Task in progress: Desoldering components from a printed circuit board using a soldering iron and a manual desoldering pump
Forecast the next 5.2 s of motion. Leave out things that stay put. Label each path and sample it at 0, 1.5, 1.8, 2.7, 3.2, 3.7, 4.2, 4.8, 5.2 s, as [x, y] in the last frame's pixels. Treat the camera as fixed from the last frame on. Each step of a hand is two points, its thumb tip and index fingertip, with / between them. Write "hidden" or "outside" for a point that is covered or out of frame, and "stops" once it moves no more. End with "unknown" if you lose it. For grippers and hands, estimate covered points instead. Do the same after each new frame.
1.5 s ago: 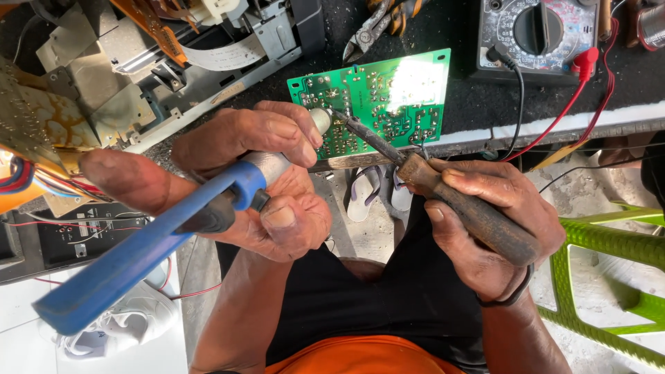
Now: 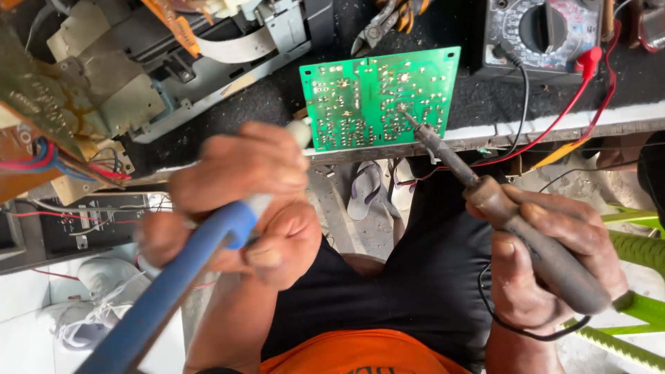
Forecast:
blue desoldering pump: [213, 234] [283, 138] [284, 138] [287, 138] [283, 139] [284, 138] [280, 136] [280, 137] [277, 143]
wooden-handled soldering iron: [501, 210] [435, 167] [438, 164] [437, 164] [434, 166] [453, 165] [434, 167] [429, 171] [462, 169]
left hand: [265, 258]/[184, 217] [308, 141]/[286, 116] [310, 140]/[286, 117] [311, 140]/[284, 109] [312, 138]/[290, 123] [314, 140]/[290, 116] [316, 138]/[294, 116] [315, 136]/[295, 117] [317, 141]/[285, 105]
right hand: [503, 237]/[531, 211] [441, 190]/[461, 168] [443, 185]/[465, 162] [442, 186]/[464, 164] [437, 190]/[457, 166] [456, 191]/[486, 168] [438, 190]/[458, 166] [434, 199]/[454, 174] [467, 206]/[497, 178]

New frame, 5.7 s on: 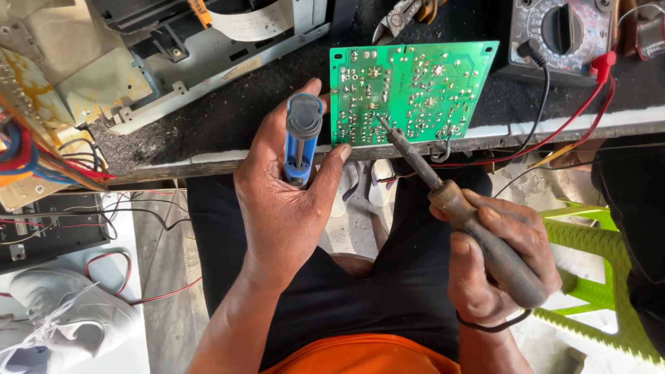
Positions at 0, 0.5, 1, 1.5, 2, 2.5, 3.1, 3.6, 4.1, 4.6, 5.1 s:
wooden-handled soldering iron: [457, 208] [460, 187] [473, 178] [483, 167] [497, 148] [507, 167] [468, 177] [470, 172] [479, 160] [473, 168] [473, 170]
left hand: [346, 145]/[312, 92] [341, 148]/[315, 101] [342, 145]/[322, 103] stops
right hand: [461, 237]/[484, 216] [466, 217]/[488, 195] [480, 207]/[502, 181] [486, 191]/[511, 164] [502, 173]/[527, 144] [513, 194]/[540, 171] [477, 207]/[496, 179] [479, 203]/[500, 173] [487, 185]/[508, 156] [483, 197]/[503, 166] [482, 198]/[502, 168]

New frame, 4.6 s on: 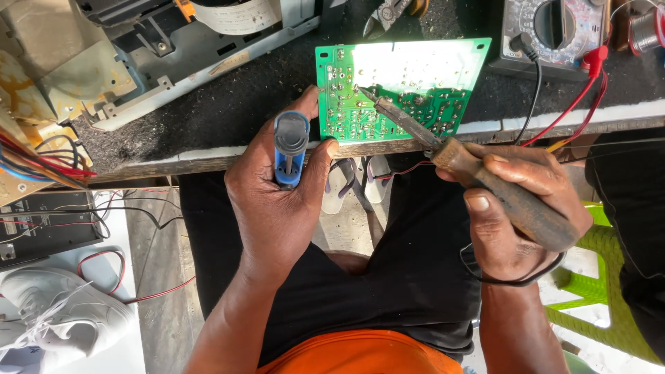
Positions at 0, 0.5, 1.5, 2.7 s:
wooden-handled soldering iron: [463, 164] [463, 166] [460, 171] [444, 203]
right hand: [473, 193]/[494, 162] [472, 194]/[492, 164] [468, 201]/[491, 173] [447, 233]/[470, 216]

